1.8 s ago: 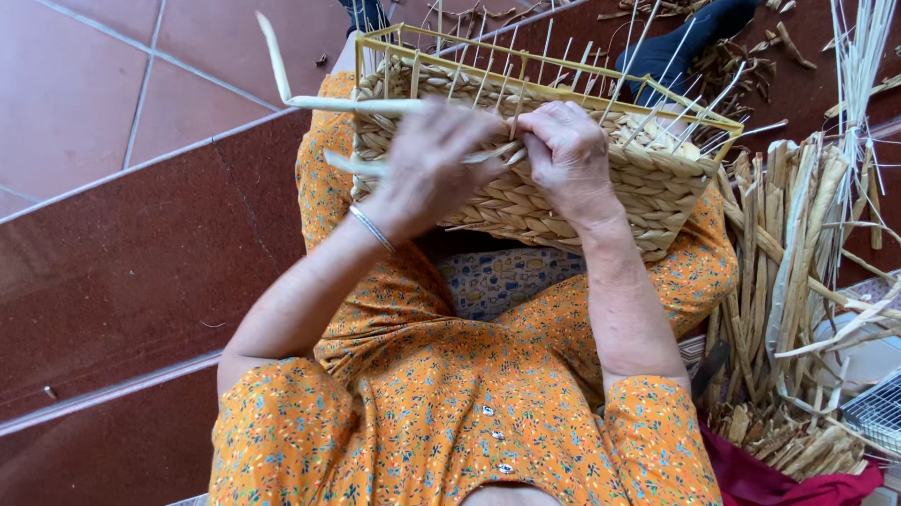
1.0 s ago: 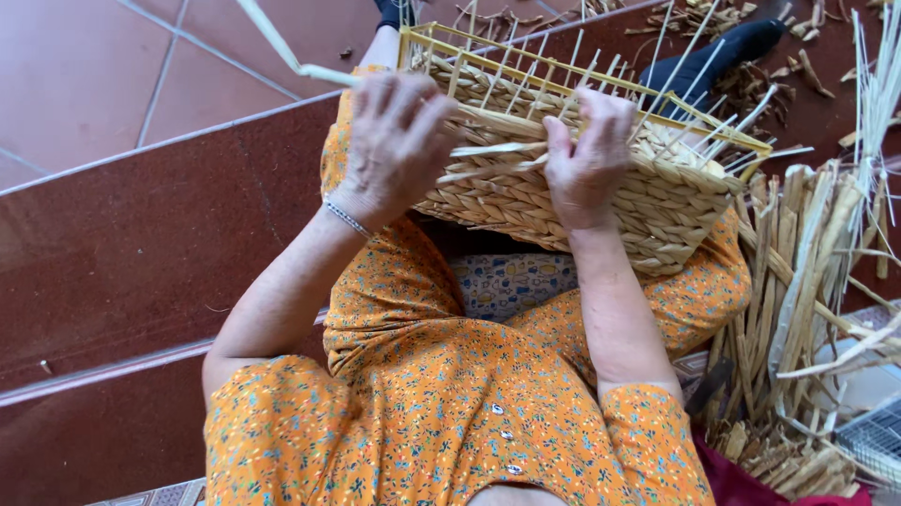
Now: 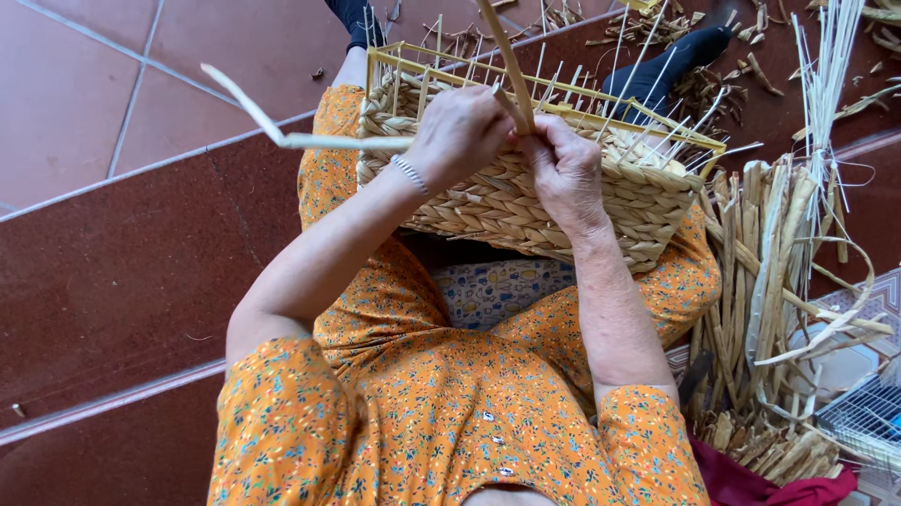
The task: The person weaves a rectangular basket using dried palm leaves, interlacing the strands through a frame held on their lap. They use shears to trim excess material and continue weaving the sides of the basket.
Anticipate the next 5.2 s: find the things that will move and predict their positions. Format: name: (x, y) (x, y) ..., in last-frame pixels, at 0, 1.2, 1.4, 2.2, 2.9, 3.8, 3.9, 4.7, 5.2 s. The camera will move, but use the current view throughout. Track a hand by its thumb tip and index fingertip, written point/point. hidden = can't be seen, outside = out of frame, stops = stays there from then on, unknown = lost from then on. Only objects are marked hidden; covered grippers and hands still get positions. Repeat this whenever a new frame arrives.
rectangular woven basket with yellow frame: (528, 166) (532, 166) (538, 164) (537, 147) (565, 156) (557, 135) (556, 136) (559, 118) (564, 116)
bent pale dried leaf strand: (359, 143) (408, 180) (408, 180) (408, 180) (408, 180) (404, 193) (404, 196) (361, 214) (311, 150)
short tan dried leaf strand: (507, 56) (460, 130) (448, 118) (443, 115) (479, 124) (439, 102) (438, 102) (406, 100) (406, 100)
long dried leaf strand: hidden hidden hidden hidden hidden hidden (118, 137) (369, 127) (286, 129)
left hand: (505, 126)/(497, 127) (455, 133)/(418, 122) (424, 118)/(378, 114) (378, 123)/(362, 135) (428, 144)/(422, 129) unknown
right hand: (521, 134)/(516, 121) (563, 140)/(566, 128) (696, 188)/(721, 172) (681, 156)/(723, 137) (761, 240)/(769, 241) (531, 112)/(535, 85) (519, 104)/(524, 82) (519, 83)/(526, 70) (516, 101)/(509, 78)

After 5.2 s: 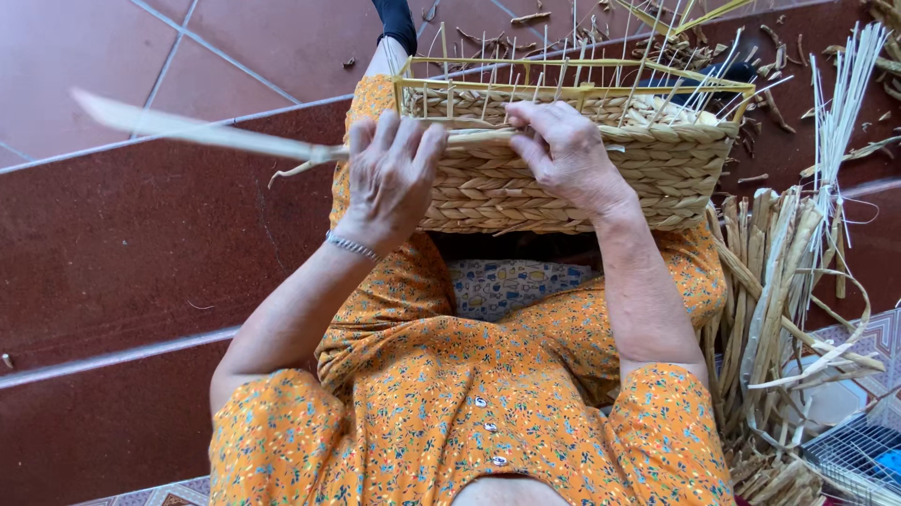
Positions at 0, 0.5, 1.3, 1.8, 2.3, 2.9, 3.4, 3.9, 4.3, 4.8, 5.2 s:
rectangular woven basket with yellow frame: (563, 155) (564, 155) (574, 154) (566, 156) (558, 157) (570, 165) (574, 169) (570, 164) (572, 164) (570, 167) (575, 171)
bent pale dried leaf strand: (310, 164) (387, 169) (358, 183) (330, 161) (343, 216) (362, 127) (349, 203) (338, 184) (353, 173) (372, 159) (434, 167)
short tan dried leaf strand: (411, 126) (411, 126) (476, 154) hidden hidden hidden hidden hidden hidden hidden hidden
long dried leaf strand: (289, 146) (448, 54) (363, 125) (283, 146) (254, 144) (442, 221) (443, 231) (384, 210) (411, 94) (436, 223) (421, 254)
left hand: (433, 151)/(439, 138) (509, 122)/(503, 122) (444, 175)/(441, 164) (436, 111)/(434, 101) (485, 131)/(479, 131) (463, 167)/(460, 133) (422, 184)/(434, 162) (437, 175)/(436, 150) (476, 134)/(466, 136) (454, 172)/(447, 155) (419, 168)/(405, 176)
right hand: (518, 136)/(513, 114) (532, 128)/(521, 118) (511, 117)/(519, 101) (498, 143)/(493, 123) (504, 133)/(498, 125) (490, 147)/(487, 141) (492, 136)/(500, 129) (485, 150)/(476, 135) (493, 141)/(490, 130) (476, 158)/(471, 149) (480, 147)/(485, 148)

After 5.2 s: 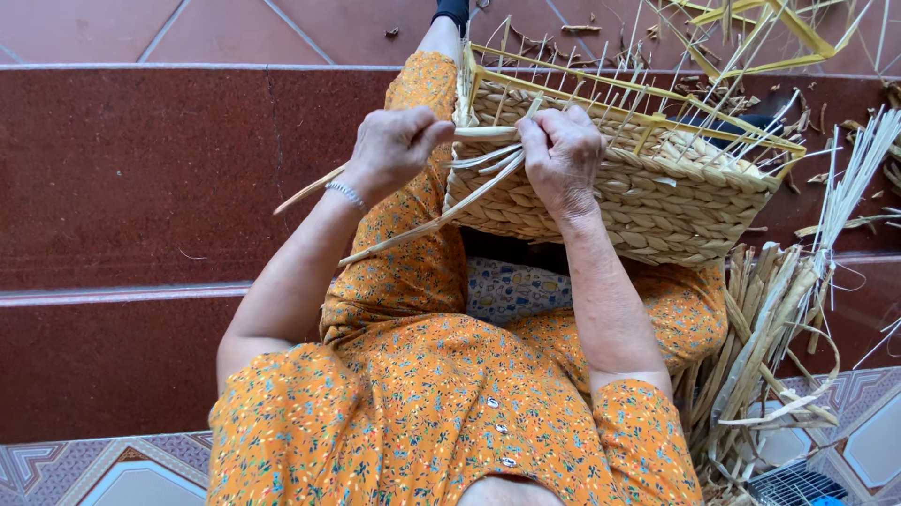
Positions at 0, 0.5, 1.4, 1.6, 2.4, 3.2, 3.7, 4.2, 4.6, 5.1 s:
rectangular woven basket with yellow frame: (617, 166) (622, 164) (622, 176) (631, 176) (623, 182) (596, 186) (597, 182) (604, 184) (608, 179) (616, 170)
bent pale dried leaf strand: (458, 134) (442, 130) (389, 175) (397, 189) (479, 218) (426, 97) (522, 55) (671, 59) (631, 98) (556, 106)
long dried leaf strand: (436, 222) (387, 172) (341, 81) (342, 103) (369, 198) (300, 202) (358, 213) (449, 203) (438, 196) (438, 196)
left hand: (453, 130)/(435, 135) (478, 165)/(472, 152) (485, 168)/(485, 161) (492, 199)/(511, 181) (462, 204)/(449, 173) (490, 174)/(481, 163) (498, 114)/(510, 108) (521, 125)/(527, 111) (516, 123)/(520, 118) (482, 118)/(476, 109)
right hand: (524, 121)/(528, 123) (520, 125)/(510, 111) (512, 151)/(515, 136) (501, 153)/(502, 142) (522, 153)/(543, 134) (527, 153)/(531, 144) (525, 152)/(533, 137) (520, 158)/(527, 142) (649, 163)/(647, 152) (592, 163)/(587, 153)

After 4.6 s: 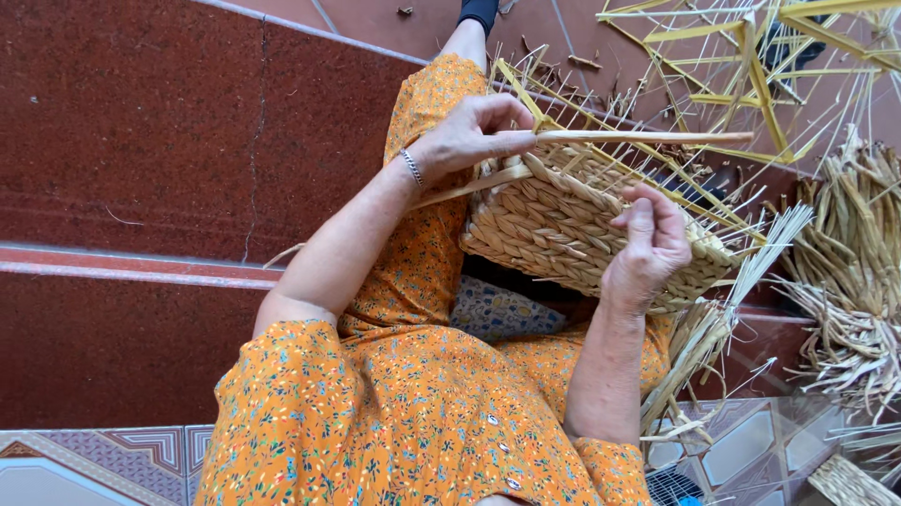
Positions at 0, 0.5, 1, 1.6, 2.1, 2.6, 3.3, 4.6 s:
rectangular woven basket with yellow frame: (598, 208) (609, 201) (621, 202) (625, 204) (626, 202) (618, 212) (618, 168) (604, 220)
bent pale dried leaf strand: (633, 136) (563, 129) (405, 99) (388, 105) (395, 89) (490, 137) hidden (668, 293)
long dried leaf strand: (436, 198) (436, 198) (432, 195) (383, 171) (381, 83) (411, 71) outside (573, 51)
left hand: (522, 136)/(523, 132) (490, 124)/(485, 114) (374, 75)/(399, 89) (513, 159)/(517, 145) (507, 137)/(505, 123) (495, 116)/(492, 97) (492, 143)/(494, 69) (633, 250)/(666, 232)
right hand: (639, 200)/(638, 189) (590, 190)/(587, 180) (545, 142)/(548, 131) (552, 138)/(556, 128) (527, 136)/(546, 129) (527, 132)/(548, 141) (761, 219)/(791, 243) (696, 277)/(707, 277)

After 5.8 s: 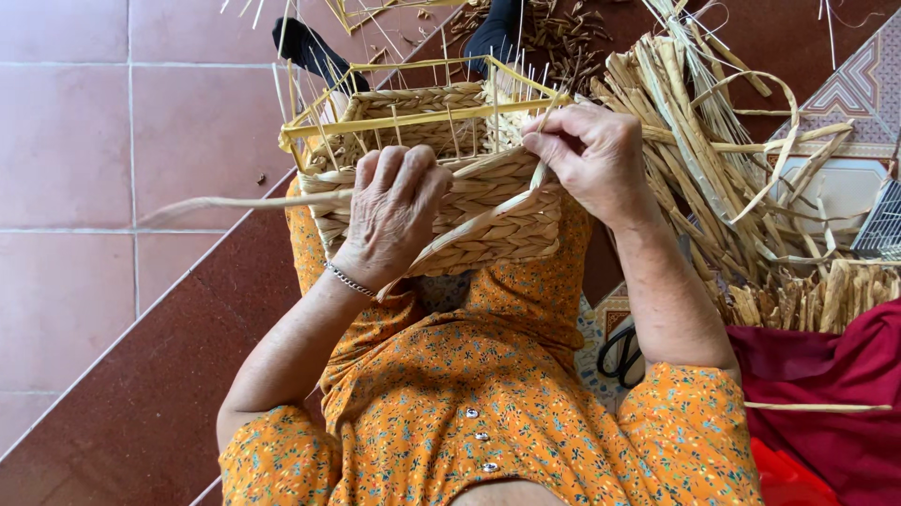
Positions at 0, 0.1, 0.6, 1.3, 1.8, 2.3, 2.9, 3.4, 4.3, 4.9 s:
rectangular woven basket with yellow frame: (429, 176) (426, 172) (430, 174) (422, 173) (428, 171) (444, 181) (456, 154) (440, 160) (436, 155) (438, 152)
large black-handled shears: (622, 344) (622, 344) (622, 344) (622, 344) (622, 344) (622, 344) (622, 344) (664, 314) (256, 200) (218, 197)
bent pale dried leaf strand: (472, 225) (465, 230) (484, 209) (470, 187) (382, 170) (439, 195) (426, 170) (445, 179) (476, 188) (481, 191)
long dried leaf strand: (331, 198) (332, 208) (359, 199) (328, 216) (393, 243) (452, 267) (474, 215) stops
left hand: (437, 197)/(443, 179) (431, 203)/(441, 184) (457, 237)/(460, 203) (499, 119)/(487, 82) (480, 205)/(483, 174) (426, 214)/(429, 196) (426, 189)/(439, 179) (433, 212)/(438, 182) (439, 235)/(441, 189) (439, 237)/(443, 188)
right hand: (525, 132)/(529, 130) (524, 130)/(528, 129) (516, 123)/(510, 121) (525, 137)/(526, 131) (500, 155)/(498, 145) (520, 138)/(530, 141) (672, 293)/(677, 297) (646, 345)/(658, 346) (549, 257)/(566, 174) (563, 251)/(585, 170)

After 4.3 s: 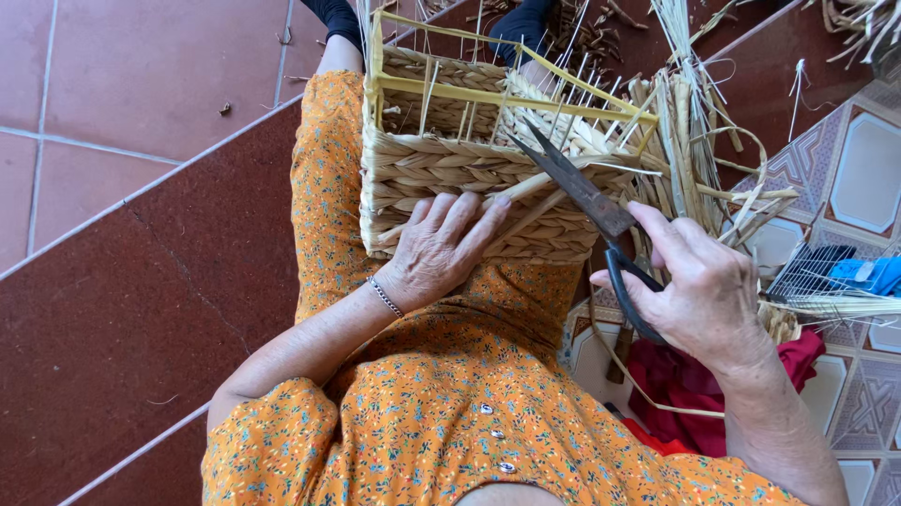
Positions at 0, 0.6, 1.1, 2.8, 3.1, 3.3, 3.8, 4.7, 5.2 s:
large black-handled shears: (608, 225) (612, 224) (668, 192) (782, 218) (773, 176) (725, 150) (565, 170) (556, 175) (390, 200)
bent pale dried leaf strand: (507, 195) (511, 199) (510, 201) (477, 212) stops
left hand: (480, 238)/(504, 195) (479, 241)/(506, 195) (484, 244)/(511, 200) (542, 42)/(531, 38) unknown
right hand: (597, 282)/(633, 208) (613, 279)/(648, 207) (595, 259)/(631, 181) (595, 309)/(621, 246) (603, 301)/(629, 234) (603, 287)/(629, 223) (578, 253)/(601, 188) (578, 249)/(605, 173) (573, 245)/(591, 172)

